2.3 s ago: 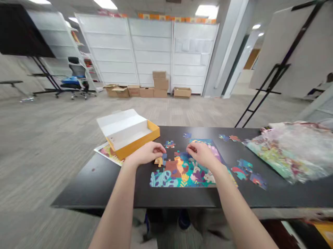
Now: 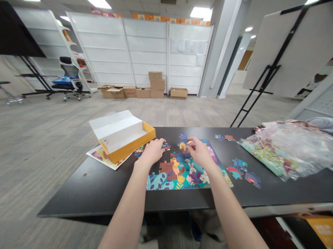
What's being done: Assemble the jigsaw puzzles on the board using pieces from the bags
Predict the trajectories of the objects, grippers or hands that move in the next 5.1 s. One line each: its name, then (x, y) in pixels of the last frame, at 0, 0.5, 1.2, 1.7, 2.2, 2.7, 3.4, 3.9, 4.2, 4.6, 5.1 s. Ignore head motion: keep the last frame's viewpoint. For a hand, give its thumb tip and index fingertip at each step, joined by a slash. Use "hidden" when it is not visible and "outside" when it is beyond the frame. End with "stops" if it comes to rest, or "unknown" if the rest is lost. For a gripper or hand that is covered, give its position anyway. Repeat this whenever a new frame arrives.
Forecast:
orange and blue puzzle piece: (184, 145) (183, 144) (183, 145) (183, 144) (184, 144) (190, 141) (230, 146) (240, 153) stops
dark blue puzzle piece with multicolored spots: (166, 147) (165, 152) (168, 147) (175, 149) (173, 148) (165, 149) stops
dark blue puzzle piece: (138, 154) (138, 154) (138, 154) (138, 154) (138, 154) (138, 154) (139, 156) (140, 158) (145, 157) (155, 149) (176, 148)
left hand: (163, 149)/(165, 143) (163, 156)/(165, 151) (165, 149)/(168, 145) (172, 152)/(174, 152) (169, 150)/(173, 147) (145, 142)/(150, 137) (147, 159)/(152, 149) (137, 162)/(145, 148) (141, 163)/(149, 149) (154, 155)/(161, 140) (173, 152)/(182, 134)
right hand: (188, 147)/(186, 141) (189, 146)/(186, 141) (188, 147)/(185, 142) (188, 145)/(186, 141) (188, 145)/(186, 141) (195, 143)/(192, 138) (235, 143)/(230, 143) (244, 150)/(241, 149) (245, 152)/(242, 150) (232, 141)/(230, 139) (179, 148)/(178, 144)

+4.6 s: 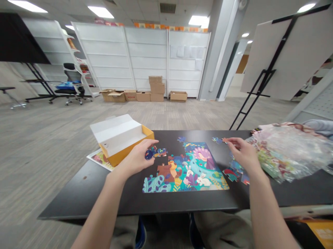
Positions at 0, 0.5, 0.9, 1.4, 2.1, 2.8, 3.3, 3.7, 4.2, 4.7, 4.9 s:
dark blue puzzle piece: (150, 152) (171, 150) (178, 150) (169, 147) (169, 147) (170, 150) (171, 151) stops
left hand: (152, 157)/(159, 143) (171, 155)/(179, 137) (162, 152)/(169, 146) (162, 151)/(167, 147) (163, 152)/(169, 147) (166, 149)/(174, 148) (167, 150)/(171, 148) (164, 152)/(167, 149) (162, 153)/(164, 152) (158, 154)/(163, 151) (158, 154)/(163, 151)
right hand: (228, 143)/(227, 142) (176, 150)/(175, 147) (181, 148)/(180, 147) (173, 145)/(173, 145) (176, 147)/(171, 144) (174, 149)/(174, 151) (173, 151)/(172, 147) (175, 149)/(173, 147) (176, 150)/(174, 148) (174, 152)/(171, 151) (173, 152)/(170, 151)

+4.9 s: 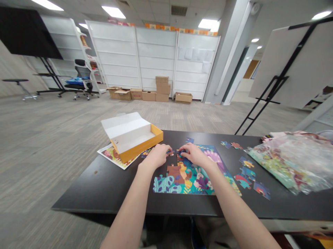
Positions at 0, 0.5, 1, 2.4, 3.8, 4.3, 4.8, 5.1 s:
dark blue puzzle piece with multicolored spots: (170, 153) (171, 152) (172, 151) (178, 152) stops
reddish-brown puzzle piece: (237, 146) (237, 146) (237, 146) (237, 146) hidden (234, 146) (200, 146) (176, 155)
right hand: (182, 154)/(179, 152) (181, 153)/(179, 151) (181, 154)/(179, 152) (185, 155)/(180, 156) (229, 142)/(228, 142) (233, 148)/(237, 147) (204, 147)/(203, 144) (180, 154)/(178, 152)

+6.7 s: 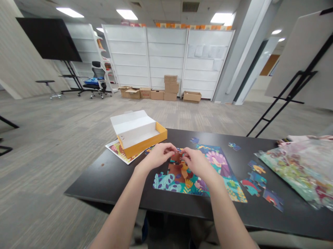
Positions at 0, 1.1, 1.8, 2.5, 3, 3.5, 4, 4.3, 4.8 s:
left hand: (175, 153)/(177, 154) (181, 160)/(182, 148) (174, 155)/(175, 152) (173, 159)/(176, 154) (173, 161)/(175, 159) (151, 147)/(155, 146) (154, 154)/(153, 146) (154, 156)/(156, 147) (154, 155)/(156, 147)
right hand: (184, 157)/(180, 155) (180, 155)/(182, 146) (188, 154)/(186, 154) (188, 158)/(187, 158) (187, 160)/(186, 160) (187, 161)/(186, 161) (190, 160)/(189, 159) (207, 151)/(206, 152) (207, 153)/(206, 154)

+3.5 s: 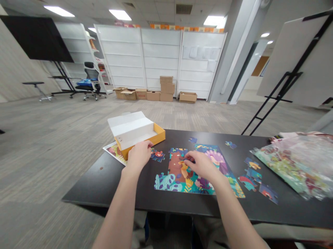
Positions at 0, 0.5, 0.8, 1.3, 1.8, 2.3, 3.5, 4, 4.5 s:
dark blue puzzle piece with yellow-orange pattern: (151, 151) (153, 151) (155, 153) (155, 152) (178, 153) (195, 149) (194, 153) stops
left hand: (151, 148)/(154, 147) (153, 156)/(152, 148) (153, 157)/(155, 148) (153, 156)/(155, 149) (174, 154)/(175, 149) (175, 157)/(179, 154) (170, 157)/(172, 155) (164, 154)/(166, 152) (156, 153)/(158, 151)
right hand: (187, 161)/(186, 161) (190, 159)/(188, 159) (206, 151)/(205, 151) (206, 152)/(205, 153) (187, 155)/(185, 155) (196, 145)/(197, 146) (195, 151)/(194, 151) (200, 149)/(197, 149) (202, 153)/(195, 155)

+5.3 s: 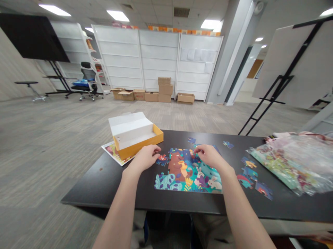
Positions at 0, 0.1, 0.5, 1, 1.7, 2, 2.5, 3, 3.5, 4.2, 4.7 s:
blue puzzle piece with red figure: (162, 159) (163, 159) (160, 159) (163, 167) stops
purple-blue puzzle piece with red patch: (264, 190) (264, 190) (264, 190) (264, 190) (264, 190) (264, 190) (264, 190) (263, 187) (260, 182) (175, 157) (164, 158)
left hand: (158, 156)/(161, 152) (161, 161)/(164, 153) (160, 161)/(161, 153) (165, 168)/(164, 162) (164, 168)/(164, 162) (162, 173)/(161, 171) (164, 172)/(161, 171) (169, 168)/(160, 169) (172, 160)/(168, 161) (174, 160)/(174, 155) (163, 157)/(165, 154)
right hand: (201, 153)/(194, 155) (201, 153)/(194, 155) (198, 153)/(195, 155) (196, 153)/(195, 157) (197, 153)/(195, 156) (200, 152)/(198, 155) (247, 169)/(247, 167) (261, 191)/(258, 180) (253, 178)/(255, 176) (182, 155)/(184, 149) (187, 151)/(187, 148)

